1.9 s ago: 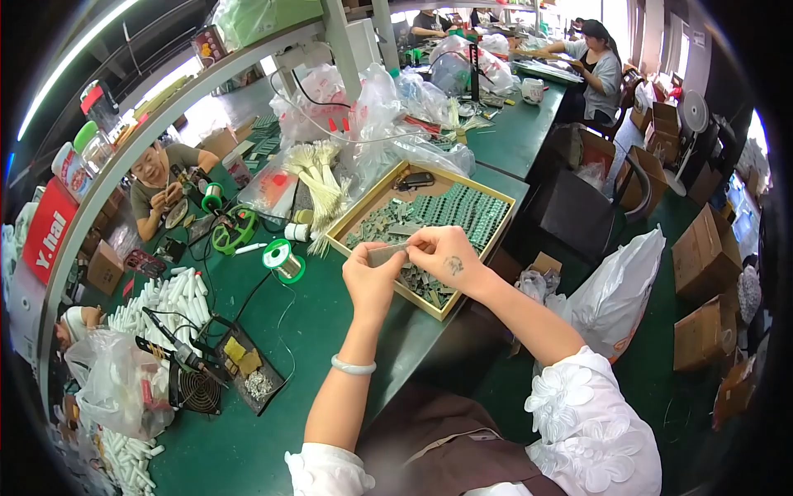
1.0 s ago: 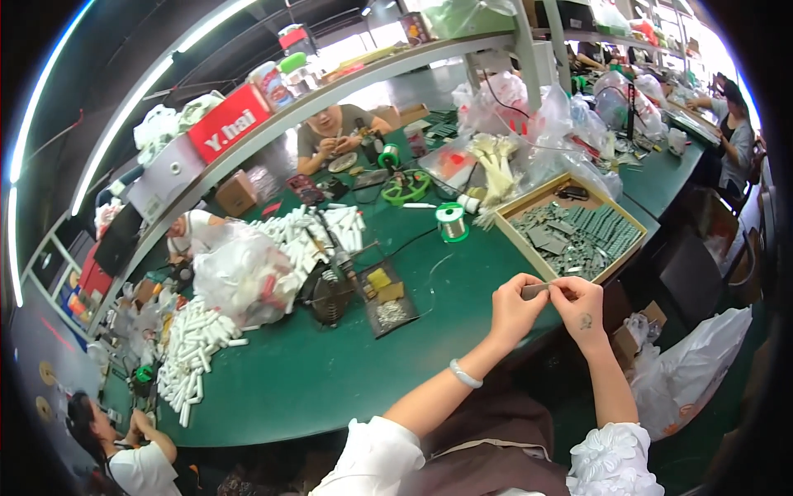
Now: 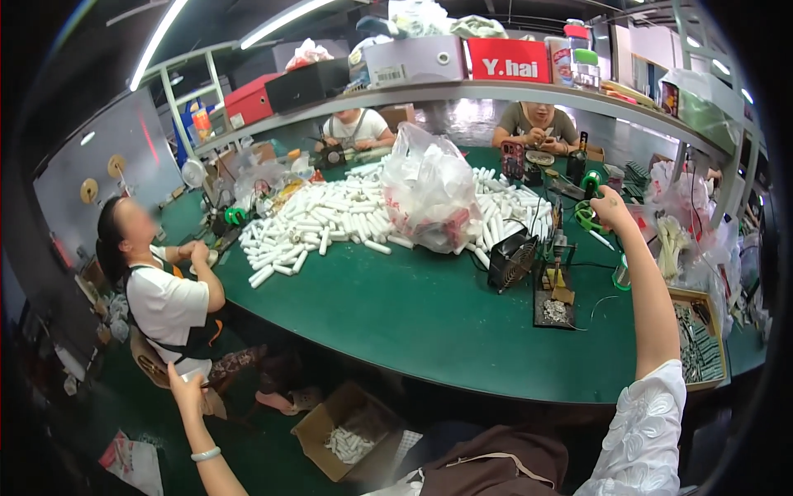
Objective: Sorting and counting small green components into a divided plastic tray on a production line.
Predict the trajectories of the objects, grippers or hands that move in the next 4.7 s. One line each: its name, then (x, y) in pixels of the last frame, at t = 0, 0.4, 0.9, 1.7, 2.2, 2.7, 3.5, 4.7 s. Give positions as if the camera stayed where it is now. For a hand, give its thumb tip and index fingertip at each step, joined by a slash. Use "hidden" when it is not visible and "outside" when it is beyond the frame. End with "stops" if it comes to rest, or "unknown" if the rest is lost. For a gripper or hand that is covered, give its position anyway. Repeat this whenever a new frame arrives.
small circuit board strip: (192, 376) (221, 358) (214, 342) (202, 346) (209, 325) (610, 380) (676, 346) (681, 353)
left hand: (198, 377)/(171, 358) (228, 357)/(199, 335) (220, 342)/(191, 325) (209, 347)/(175, 327) (220, 328)/(184, 296) (612, 388)/(620, 367) (678, 354)/(677, 345) (680, 358)/(681, 352)
right hand: (592, 202)/(597, 188) (593, 212)/(596, 193) (596, 214)/(601, 193) (605, 243)/(602, 213) (607, 267)/(606, 228) (663, 359)/(661, 350) (686, 352)/(685, 351) (690, 358)/(690, 355)

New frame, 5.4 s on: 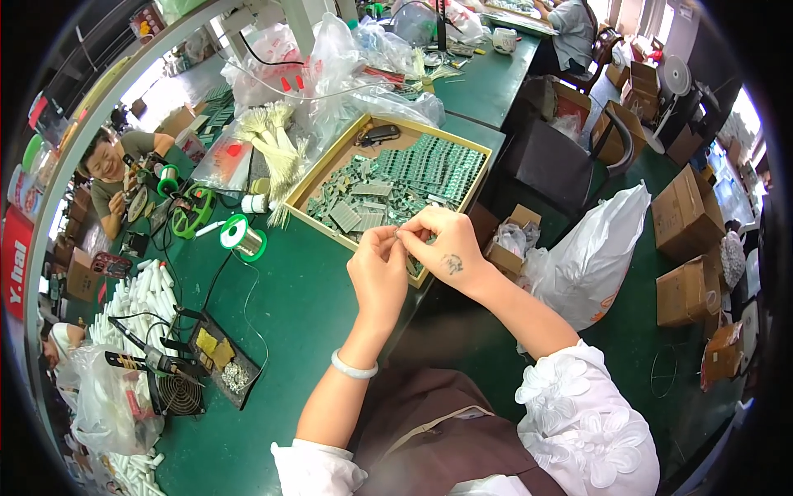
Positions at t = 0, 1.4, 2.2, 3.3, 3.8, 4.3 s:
small circuit board strip: (370, 190) (373, 227) (376, 235) (385, 238) (385, 237) (393, 236)
left hand: (399, 237)/(395, 233) (391, 224)/(383, 221) (388, 233)/(389, 224) (391, 233)/(386, 227) (388, 240)/(383, 230) (393, 240)/(391, 230)

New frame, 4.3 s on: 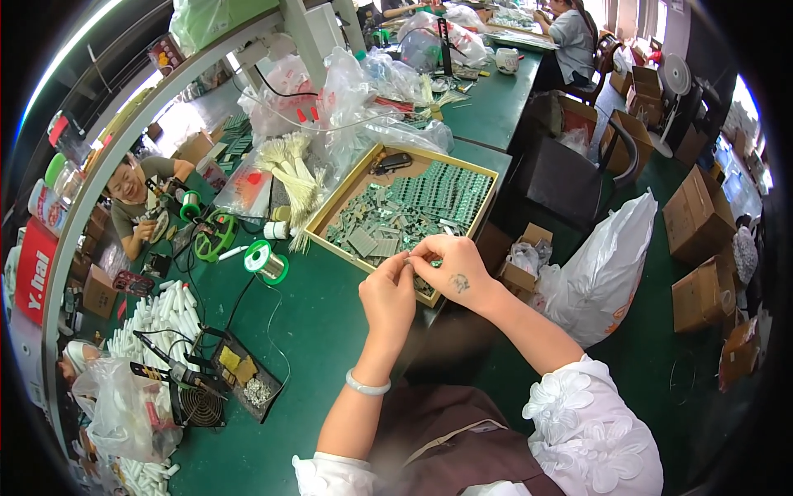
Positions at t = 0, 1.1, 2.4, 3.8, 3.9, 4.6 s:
small circuit board strip: (385, 248) (368, 252) (393, 261) stops
left hand: (407, 263)/(405, 254) (390, 254)/(381, 246) (402, 260)/(397, 256) stops
right hand: (417, 260)/(416, 252) (391, 248)/(382, 237) (416, 255)/(413, 246) (410, 256)/(412, 250) (410, 256)/(412, 251) (408, 256)/(405, 248)

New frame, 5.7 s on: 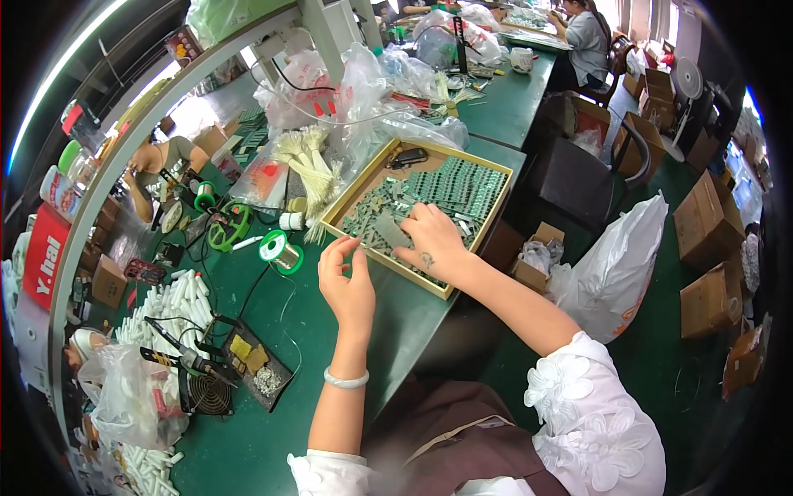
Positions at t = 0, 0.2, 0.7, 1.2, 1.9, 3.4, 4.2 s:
small circuit board strip: (392, 233) (384, 226) (380, 253) (403, 253) (404, 254) (413, 248) (402, 231)
left hand: (360, 252)/(359, 244) (368, 248)/(353, 231) (398, 248)/(392, 244) (414, 250)/(408, 247) (413, 253)/(407, 250) (417, 250)/(417, 247) (395, 236)/(394, 231)
right hand: (401, 252)/(407, 231) (402, 237)/(400, 226) (408, 247)/(408, 246) (429, 243)/(429, 244) (419, 245)/(417, 240) (426, 244)/(426, 240) (408, 232)/(409, 226)

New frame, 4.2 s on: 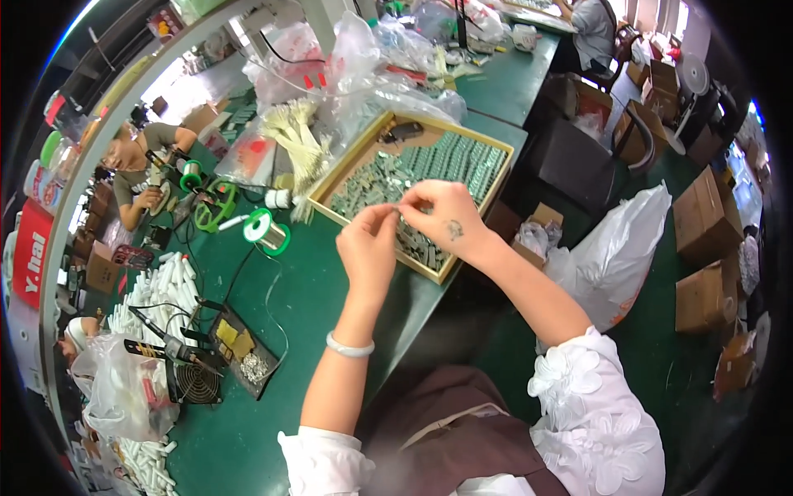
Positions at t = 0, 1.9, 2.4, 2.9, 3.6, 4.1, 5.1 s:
left hand: (390, 212)/(389, 208) (384, 372)/(382, 366) (373, 358)/(371, 353) (430, 344)/(442, 332) outside outside (356, 459)/(355, 447)
right hand: (403, 209)/(405, 202) (469, 411)/(478, 416) (463, 405)/(462, 406) (488, 293)/(489, 275) (430, 173)/(412, 161) (378, 364)/(360, 359) (544, 475)/(527, 473)

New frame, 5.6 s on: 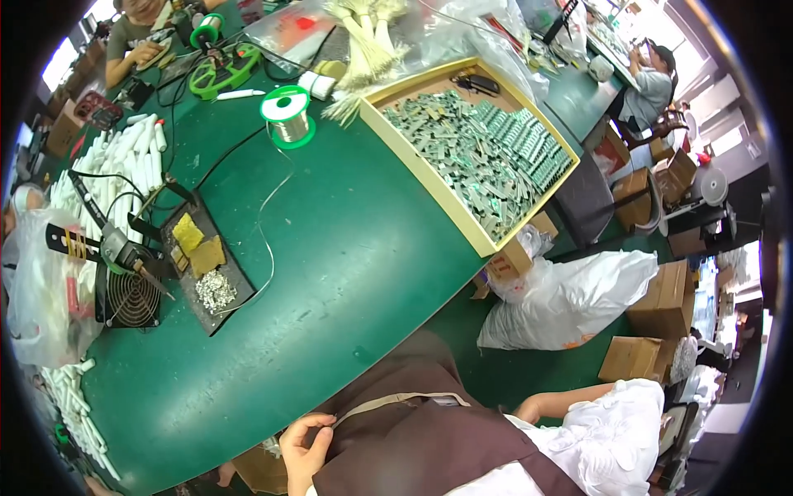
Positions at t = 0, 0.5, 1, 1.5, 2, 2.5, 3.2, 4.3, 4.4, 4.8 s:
large circuit board panel: (511, 131) (511, 131) (511, 131) (489, 110) (501, 123) (474, 159) (438, 172) (431, 148) (436, 145) (442, 150)
left hand: (329, 430)/(328, 419) (375, 442)/(384, 431) (385, 485)/(398, 479) (395, 472)/(404, 463) (464, 153)/(443, 110) (471, 142)/(471, 143) (444, 160)/(438, 153) (446, 152)/(434, 121) (448, 151)/(434, 117) (466, 158)/(454, 150)
right hand: (517, 423)/(516, 424) (519, 420)/(499, 401) (552, 73)/(552, 62) (497, 133)/(514, 113) (521, 142)/(509, 131) (501, 131)/(490, 114) (456, 149)/(451, 135) (472, 127)/(471, 108) (471, 139)/(467, 127) (475, 162)/(471, 159)

